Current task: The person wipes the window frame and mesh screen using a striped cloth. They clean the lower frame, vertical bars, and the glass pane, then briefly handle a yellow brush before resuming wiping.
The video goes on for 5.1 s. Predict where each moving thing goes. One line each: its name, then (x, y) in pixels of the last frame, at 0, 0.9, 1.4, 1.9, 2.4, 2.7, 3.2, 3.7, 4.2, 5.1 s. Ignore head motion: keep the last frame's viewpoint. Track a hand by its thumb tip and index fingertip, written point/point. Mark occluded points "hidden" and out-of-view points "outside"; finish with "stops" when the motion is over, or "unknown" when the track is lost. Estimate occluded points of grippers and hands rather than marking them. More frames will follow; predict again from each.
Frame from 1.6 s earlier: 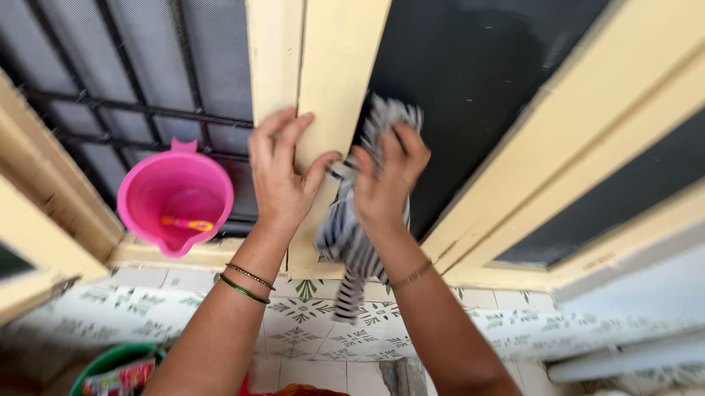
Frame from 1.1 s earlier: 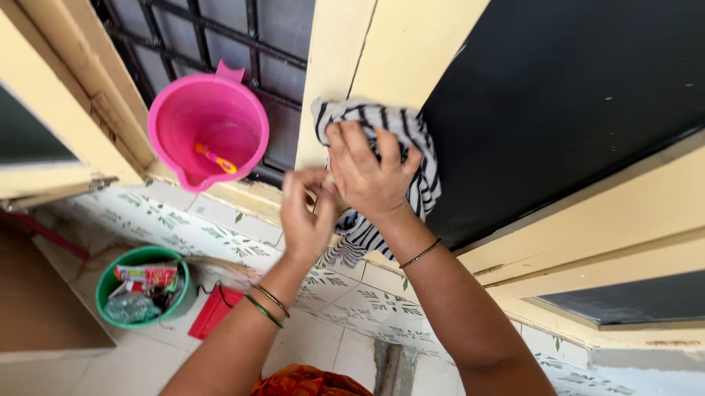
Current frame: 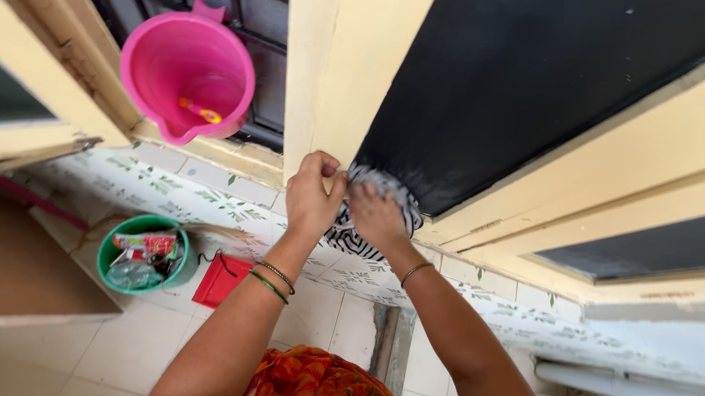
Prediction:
black-and-white striped cloth: (372, 215) (342, 216) (363, 230) (442, 242) (400, 214) (369, 222) (374, 237) (416, 225) (385, 212) (444, 85)
left hand: (342, 174)/(332, 168) (321, 196)/(336, 178) (356, 218)/(362, 205) (389, 176)/(392, 154) (364, 142)/(382, 122) (369, 159)/(387, 138) (368, 205)/(361, 207) (396, 136)/(391, 113) (381, 108)/(383, 60) outside
right hand: (353, 207)/(352, 188) (360, 197)/(367, 184) (454, 234)/(456, 230) (468, 207)/(505, 203) (393, 212)/(411, 213) (412, 212)/(419, 212) (419, 239)/(433, 240) (488, 171)/(513, 178) (395, 157)/(388, 138) outside

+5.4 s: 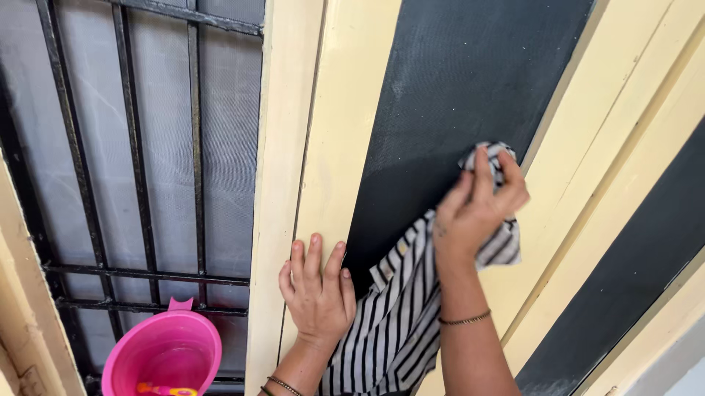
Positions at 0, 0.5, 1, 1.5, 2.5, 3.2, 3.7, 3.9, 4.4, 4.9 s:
black-and-white striped cloth: (408, 291) (375, 349) (391, 286) (391, 371) outside outside (340, 380) outside outside (379, 316)
left hand: (341, 269)/(337, 242) (344, 272)/(339, 243) (348, 283)/(325, 251) (358, 348)/(349, 320) (332, 391)/(331, 366) (326, 393)/(322, 369) (283, 358)/(268, 342) (286, 371)/(269, 355) outside (379, 319)/(346, 284)
right hand: (459, 171)/(471, 143) (355, 260)/(349, 247) (458, 159)/(475, 135) (437, 295)/(467, 280) outside (350, 395)/outside (318, 292)/(312, 265) (300, 382)/(295, 357) outside (365, 213)/(361, 198)

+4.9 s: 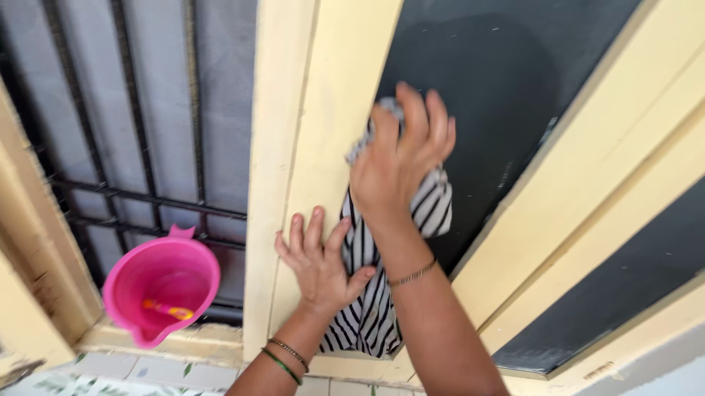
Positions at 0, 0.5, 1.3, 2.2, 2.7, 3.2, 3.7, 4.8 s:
black-and-white striped cloth: (372, 259) (408, 270) (353, 357) outside outside outside outside outside
cream-framed glass window shutter: (617, 280) (617, 280) (617, 280) outside outside outside outside outside
left hand: (373, 260)/(341, 218) (383, 272)/(387, 252) (343, 366)/(355, 355) (515, 381)/(524, 375) outside outside outside outside
right hand: (374, 138)/(371, 118) (481, 207)/(505, 189) (370, 368)/(365, 352) (542, 352)/(583, 346) outside outside outside outside

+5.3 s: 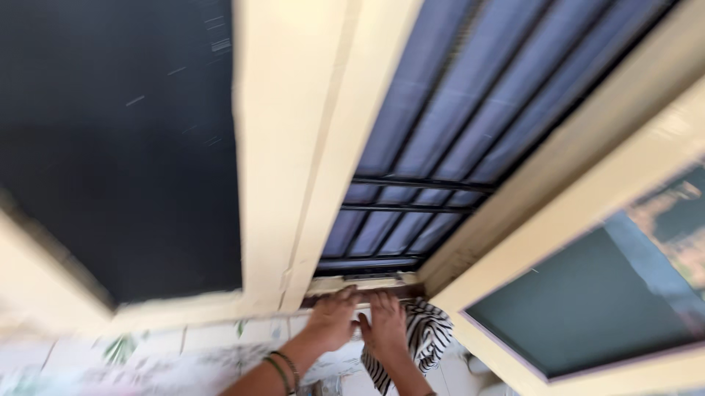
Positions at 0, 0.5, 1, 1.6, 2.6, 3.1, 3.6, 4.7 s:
yellow and pink toothbrush: outside outside outside outside (328, 299) (310, 303) (291, 293) (304, 274)
left hand: (355, 325)/(360, 294) (187, 337)/(191, 297) outside outside (278, 337)/(280, 297) (271, 329)/(279, 305) (278, 333)/(288, 297) (282, 325)/(282, 289)
right hand: (362, 316)/(371, 294) (202, 324)/(203, 296) outside outside (329, 337)/(326, 313) (332, 338)/(333, 311) (311, 326)/(308, 303) (336, 291)/(317, 275)

